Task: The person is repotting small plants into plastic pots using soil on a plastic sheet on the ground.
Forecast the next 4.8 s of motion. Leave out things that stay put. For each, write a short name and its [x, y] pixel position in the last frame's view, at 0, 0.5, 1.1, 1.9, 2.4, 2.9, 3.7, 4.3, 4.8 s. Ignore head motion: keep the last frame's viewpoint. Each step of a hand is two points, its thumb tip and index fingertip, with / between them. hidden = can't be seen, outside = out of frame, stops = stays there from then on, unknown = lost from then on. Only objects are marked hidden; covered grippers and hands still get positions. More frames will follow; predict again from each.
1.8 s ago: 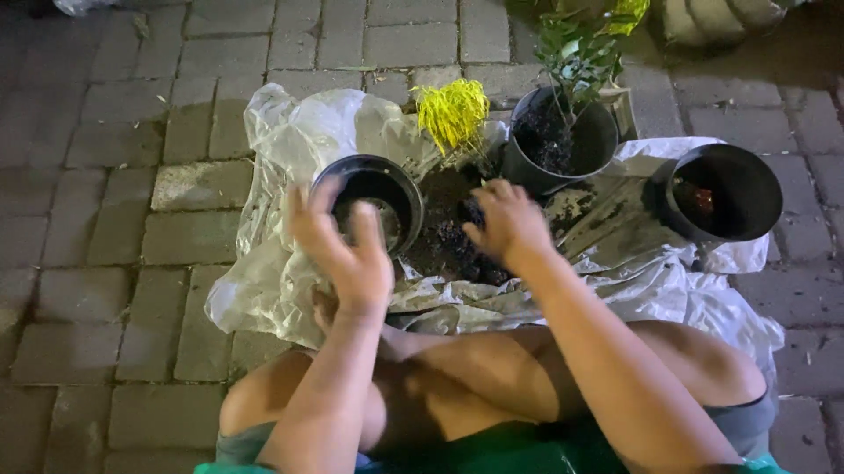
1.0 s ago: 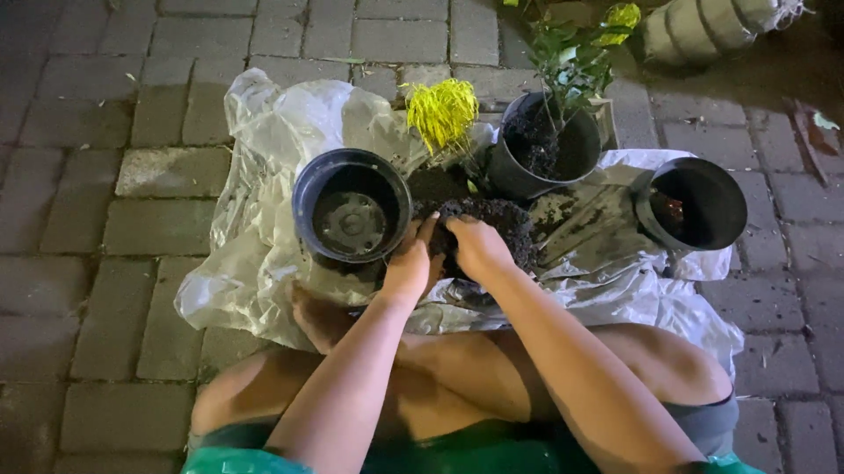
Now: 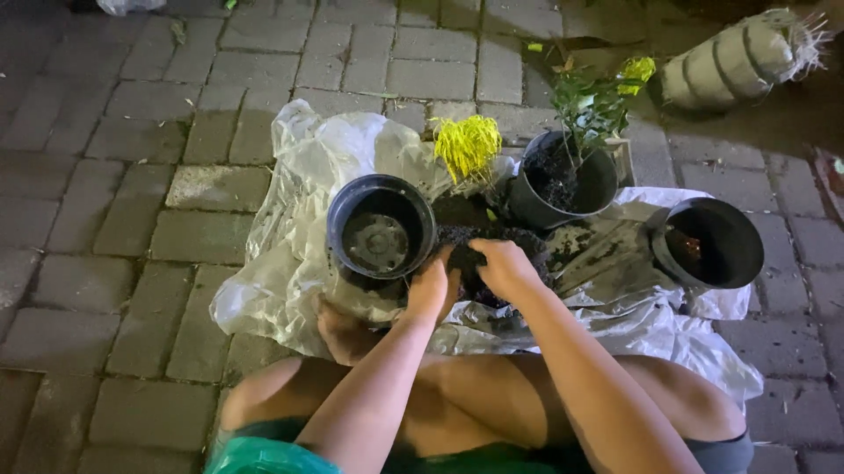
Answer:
left hand: [457, 275]/[448, 252] [472, 303]/[461, 252] [471, 274]/[469, 224] [462, 287]/[458, 239] [460, 261]/[468, 225] [452, 286]/[454, 244] [459, 261]/[466, 225] [457, 261]/[450, 236] [459, 278]/[456, 230]
right hand: [485, 269]/[474, 245] [503, 289]/[511, 261] [490, 263]/[482, 242] [476, 278]/[467, 249] [485, 255]/[478, 230] [485, 270]/[472, 252] [479, 260]/[478, 231] [480, 255]/[470, 234] [479, 275]/[478, 238]

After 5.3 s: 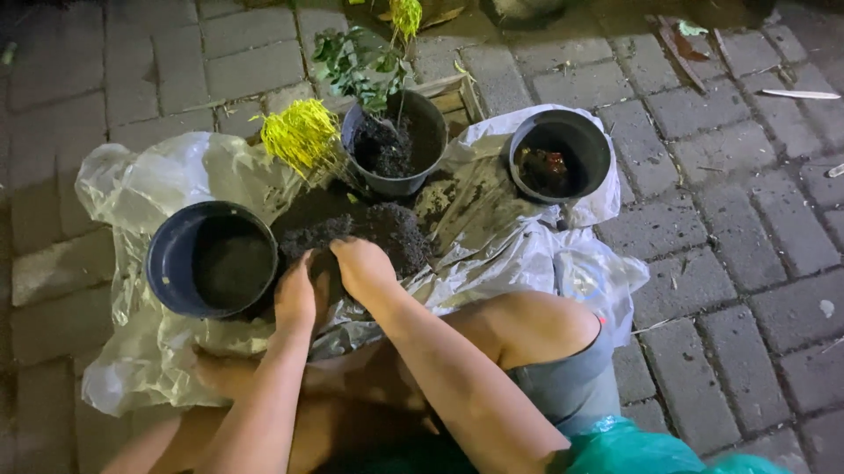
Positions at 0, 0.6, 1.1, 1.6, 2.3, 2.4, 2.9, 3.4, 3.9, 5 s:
pile of dark potting soil: [355, 241] [352, 250] [350, 249] [353, 247] [355, 249] [354, 248] [357, 247] [346, 248] [360, 241] [354, 263]
left hand: [320, 275]/[313, 253] [342, 280]/[319, 236] [331, 271]/[322, 241] [343, 286]/[330, 246] [329, 261]/[316, 243] [327, 264]/[319, 246] [341, 280]/[319, 255] [360, 272]/[321, 287] [356, 291]/[348, 280] [349, 299]/[320, 251]
right hand: [347, 259]/[334, 248] [354, 273]/[346, 234] [341, 259]/[335, 237] [361, 270]/[344, 240] [339, 254]/[330, 236] [342, 259]/[330, 233] [345, 267]/[334, 260] [356, 273]/[343, 255] [359, 277]/[356, 272] [406, 264]/[390, 232]

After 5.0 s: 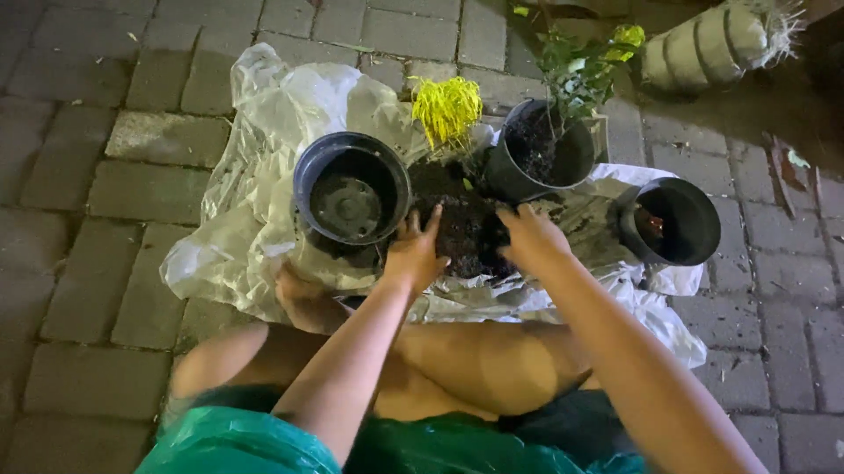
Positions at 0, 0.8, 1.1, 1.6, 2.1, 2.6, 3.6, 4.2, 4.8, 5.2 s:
left hand: [445, 263]/[436, 209] [445, 255]/[438, 213] [440, 239]/[439, 208] [430, 239]/[430, 205] [438, 233]/[424, 207] [444, 228]/[453, 199] [440, 230]/[449, 216] [435, 242]/[431, 212] [440, 224]/[447, 197] [442, 225]/[441, 197]
right hand: [509, 251]/[504, 217] [472, 249]/[455, 214] [460, 231]/[458, 208] [478, 236]/[462, 207] [459, 229]/[450, 203] [460, 224]/[449, 190] [480, 213]/[465, 182] [461, 245]/[450, 220] [459, 223]/[459, 207] [469, 226]/[459, 201]

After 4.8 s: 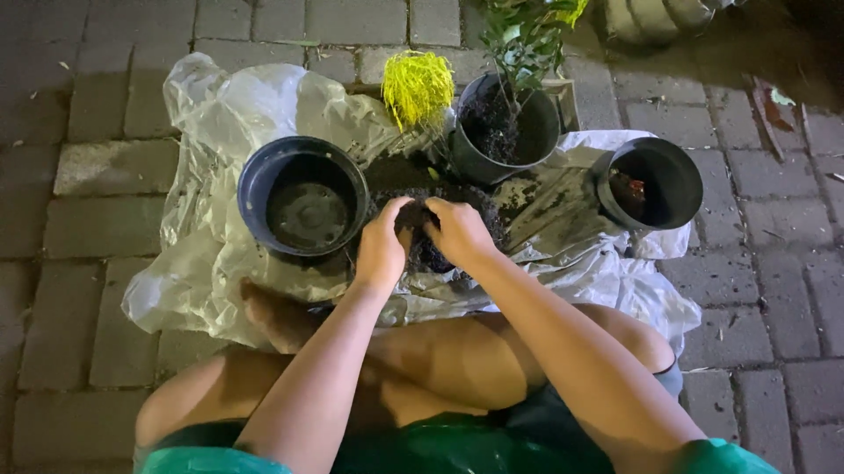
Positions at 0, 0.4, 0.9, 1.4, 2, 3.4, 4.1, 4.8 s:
left hand: [406, 230]/[410, 201] [410, 229]/[406, 201] [408, 230]/[404, 214] [409, 244]/[403, 216] [415, 255]/[402, 216] [407, 260]/[405, 218] [417, 245]/[406, 197] [433, 244]/[423, 214]
right hand: [428, 225]/[427, 209] [439, 228]/[426, 203] [437, 233]/[432, 216] [431, 239]/[425, 222] [452, 250]/[451, 223] [427, 266]/[433, 219] [426, 222]/[414, 189] [418, 240]/[420, 240]

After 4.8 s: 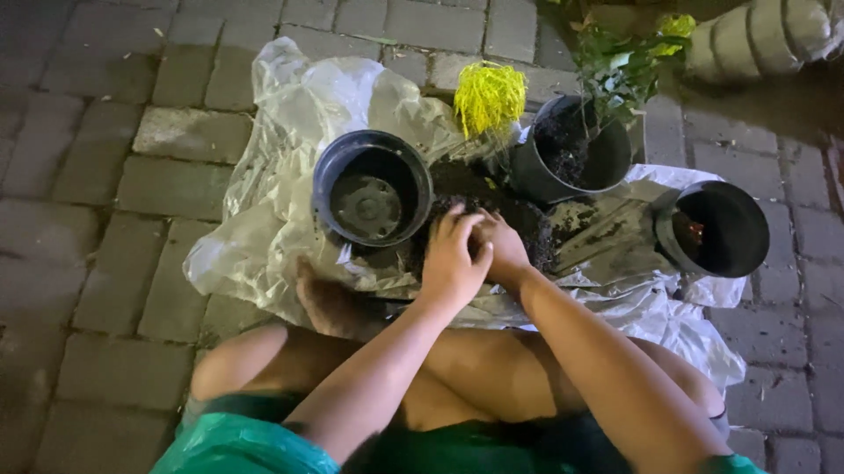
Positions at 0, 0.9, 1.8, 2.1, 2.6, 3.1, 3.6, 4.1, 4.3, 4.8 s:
pile of dark potting soil: [484, 237] [473, 238] [465, 238] [481, 231] [486, 231] [468, 232] [448, 242] [482, 229] [485, 229] [461, 235]
left hand: [487, 248]/[483, 218] [340, 205]/[324, 169] [334, 217]/[315, 183] stops
right hand: [468, 244]/[469, 244] [494, 191]/[501, 188] [461, 251]/[472, 206] [424, 268]/[436, 222] [450, 249]/[454, 225] [497, 174]/[495, 167] [429, 161]/[439, 140] [426, 253]/[442, 208] [434, 249]/[444, 220] [458, 180]/[475, 176]

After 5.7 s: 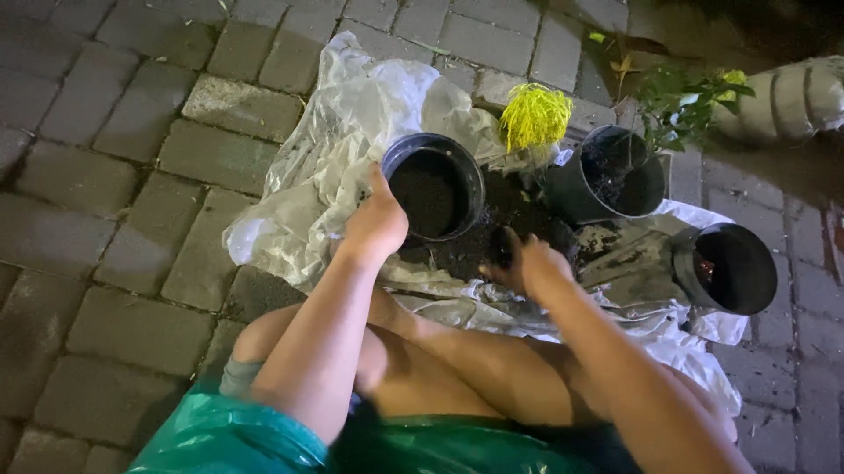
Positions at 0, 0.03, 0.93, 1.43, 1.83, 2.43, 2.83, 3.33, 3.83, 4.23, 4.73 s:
pile of dark potting soil: [508, 233] [509, 234] [512, 240] [537, 238] [515, 235] [520, 234] [517, 235] [519, 244] [510, 239] stops
left hand: [385, 207]/[367, 168] [385, 208]/[366, 168] [392, 207]/[372, 170] [379, 215]/[366, 173] [393, 209]/[370, 164] [396, 209]/[366, 165] [431, 209]/[427, 151] [452, 244]/[430, 208] [490, 269]/[489, 259] [472, 274]/[467, 231] [498, 250]/[496, 211]
right hand: [489, 265]/[513, 234] [484, 270]/[507, 232] [505, 217]/[512, 222] [443, 192]/[443, 159] [494, 242]/[513, 212] [466, 254]/[474, 233] [477, 239]/[485, 230] [490, 187]/[500, 162] [494, 281]/[501, 264] [493, 252]/[490, 244] [509, 238]/[507, 217]

